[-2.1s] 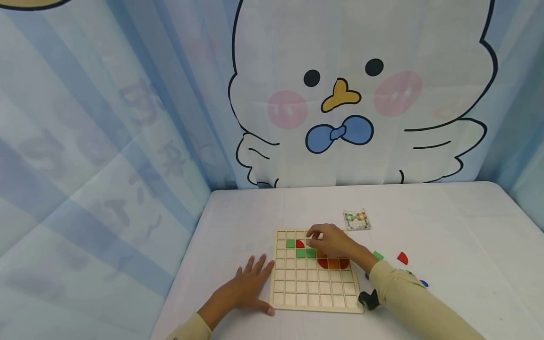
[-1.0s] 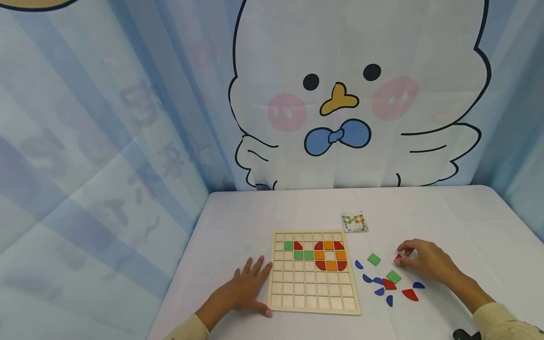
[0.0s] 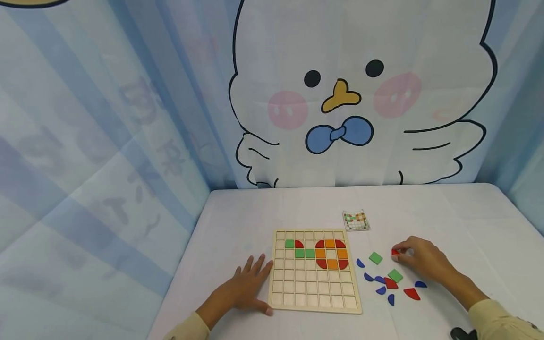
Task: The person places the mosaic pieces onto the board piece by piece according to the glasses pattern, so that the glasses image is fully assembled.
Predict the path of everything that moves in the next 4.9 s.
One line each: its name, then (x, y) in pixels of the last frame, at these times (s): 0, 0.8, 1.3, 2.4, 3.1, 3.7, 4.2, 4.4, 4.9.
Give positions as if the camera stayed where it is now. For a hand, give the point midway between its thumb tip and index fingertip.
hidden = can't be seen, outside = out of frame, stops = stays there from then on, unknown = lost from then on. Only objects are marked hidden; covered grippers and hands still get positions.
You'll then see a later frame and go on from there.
red quarter-circle tile: (395, 252) (392, 253) (383, 250) (333, 243) (300, 242) (284, 242) stops
right hand: (393, 254) (387, 255) (380, 253) (328, 244) (299, 243) (283, 242) stops

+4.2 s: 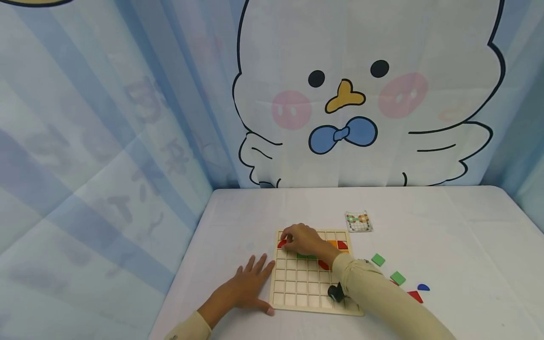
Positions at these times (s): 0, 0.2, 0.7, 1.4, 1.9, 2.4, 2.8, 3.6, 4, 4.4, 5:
green square tile: (377, 260) (377, 260) (377, 260) (377, 260) (377, 260) (377, 259) (378, 259) (375, 257) (368, 253) (350, 252) (319, 251)
right hand: (283, 243) (285, 243) (285, 243) (299, 241) (348, 245) (373, 256) (375, 259) (372, 258) (364, 255) (348, 252) (321, 251)

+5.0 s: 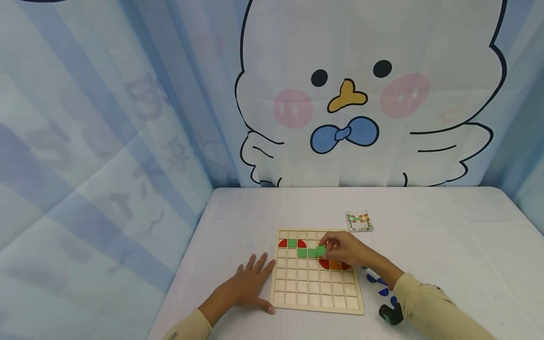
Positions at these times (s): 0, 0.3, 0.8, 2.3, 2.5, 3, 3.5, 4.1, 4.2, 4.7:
green square tile: (320, 250) (308, 249) (292, 249) (282, 252) stops
right hand: (322, 250) (309, 248) (294, 249) (285, 252) (285, 252) (320, 244) (365, 261) (386, 283) stops

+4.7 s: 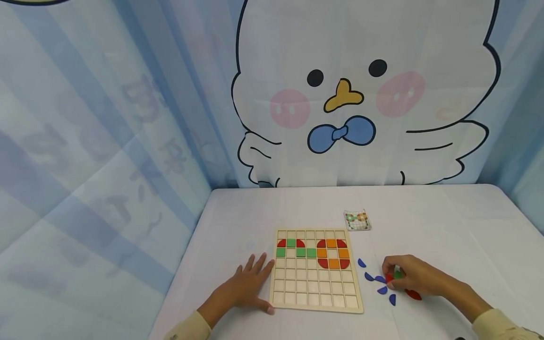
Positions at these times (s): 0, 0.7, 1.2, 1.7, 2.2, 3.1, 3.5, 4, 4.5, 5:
red quarter-circle tile: (389, 279) (375, 269) (358, 265) (336, 265) (314, 264) (286, 262) (281, 262) stops
right hand: (385, 281) (367, 274) (349, 269) (334, 266) (314, 263) (286, 263) (284, 262) (284, 262) (285, 261) (329, 259)

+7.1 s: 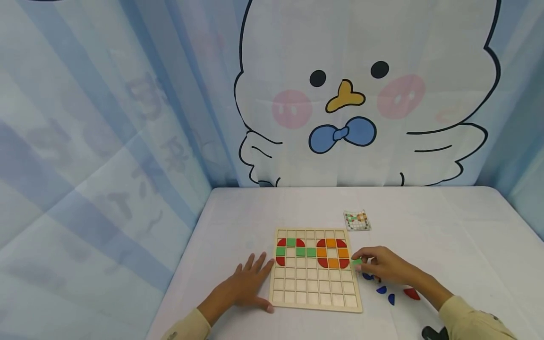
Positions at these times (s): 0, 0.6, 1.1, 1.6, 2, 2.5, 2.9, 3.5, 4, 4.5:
green square tile: (357, 263) (314, 263) (296, 262) (290, 261) stops
red quarter-circle tile: (411, 294) (411, 294) (411, 294) (411, 294) (411, 294) (411, 294) (411, 294) (411, 291) (410, 289) (395, 279)
right hand: (353, 264) (315, 263) (298, 260) (293, 261) (295, 261) (341, 262) (381, 272) (407, 292) (405, 291) (390, 284)

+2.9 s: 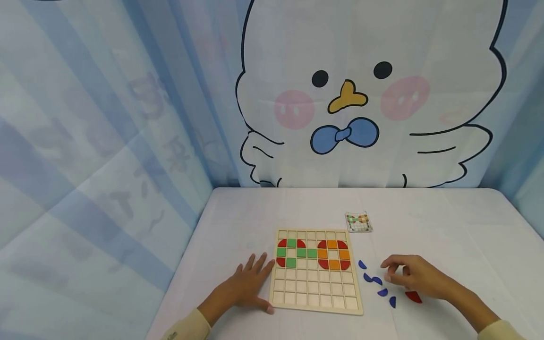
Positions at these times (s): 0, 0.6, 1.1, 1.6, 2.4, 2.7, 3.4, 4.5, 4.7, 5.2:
red quarter-circle tile: (413, 297) (413, 294) (412, 292) (396, 282) (342, 265) (324, 264) (302, 261) stops
right hand: (383, 274) (409, 295) (407, 294) (392, 287) (337, 267) (321, 265) (299, 262) (332, 250) (348, 250) (359, 264)

